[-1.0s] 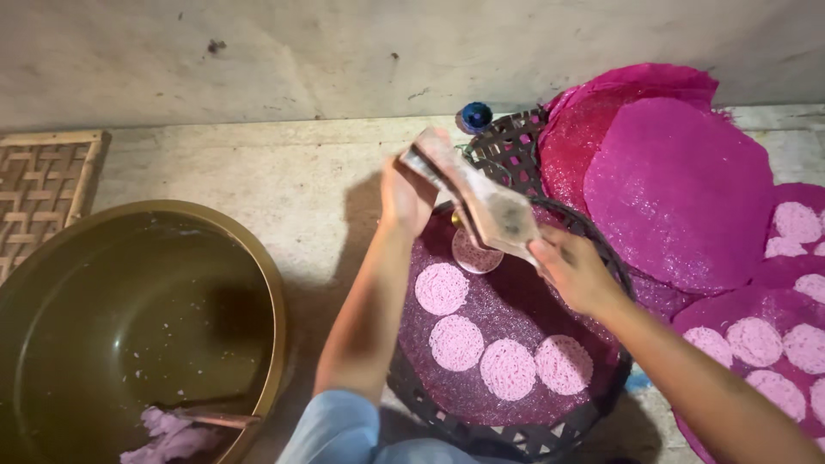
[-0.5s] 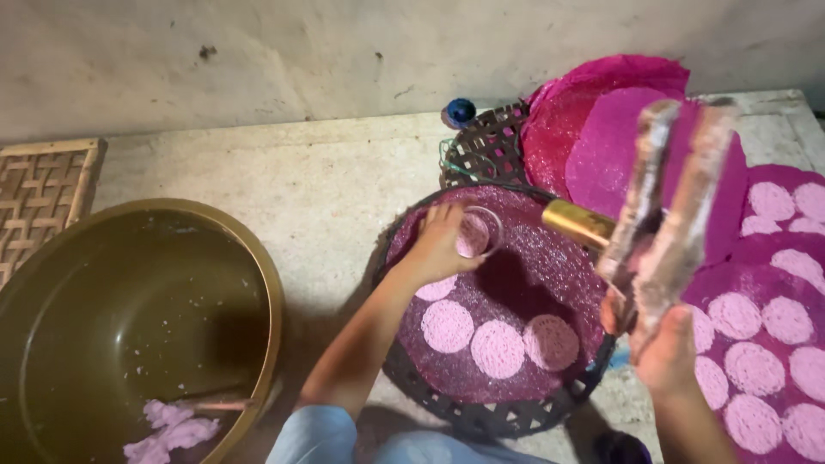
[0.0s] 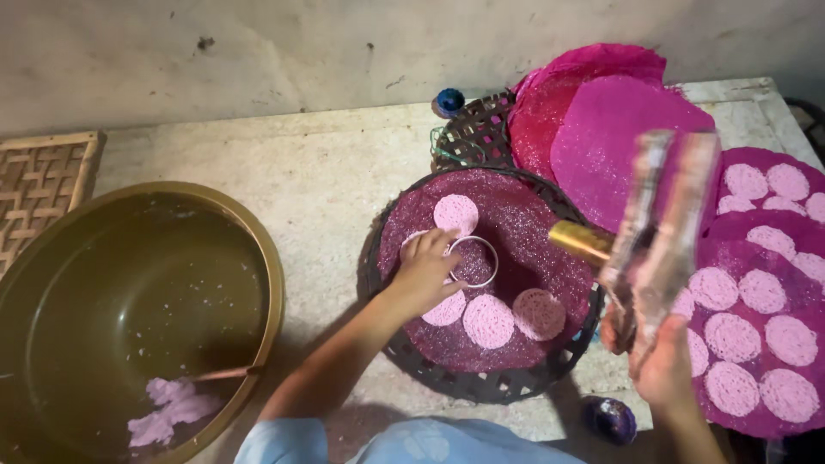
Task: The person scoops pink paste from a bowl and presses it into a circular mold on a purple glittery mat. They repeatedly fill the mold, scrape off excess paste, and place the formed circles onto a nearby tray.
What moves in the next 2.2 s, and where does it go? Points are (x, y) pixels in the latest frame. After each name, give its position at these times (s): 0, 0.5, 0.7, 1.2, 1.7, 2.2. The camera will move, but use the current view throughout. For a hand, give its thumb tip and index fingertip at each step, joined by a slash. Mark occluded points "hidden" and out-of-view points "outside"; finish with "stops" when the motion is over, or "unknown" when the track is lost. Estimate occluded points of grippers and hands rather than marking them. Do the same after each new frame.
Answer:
wooden dough press with brass cylinder: (651, 245) (486, 243) (469, 250) (475, 237) (504, 213) outside
left hand: (467, 286)/(466, 249) (406, 178)/(420, 195) (392, 189)/(402, 206) (400, 181)/(407, 199) (433, 171)/(436, 170) outside/(246, 440)
right hand: (689, 319)/(618, 304) (529, 250)/(550, 282) (502, 255)/(519, 279) (507, 249)/(523, 262) (551, 221)/(563, 242) outside/(281, 451)

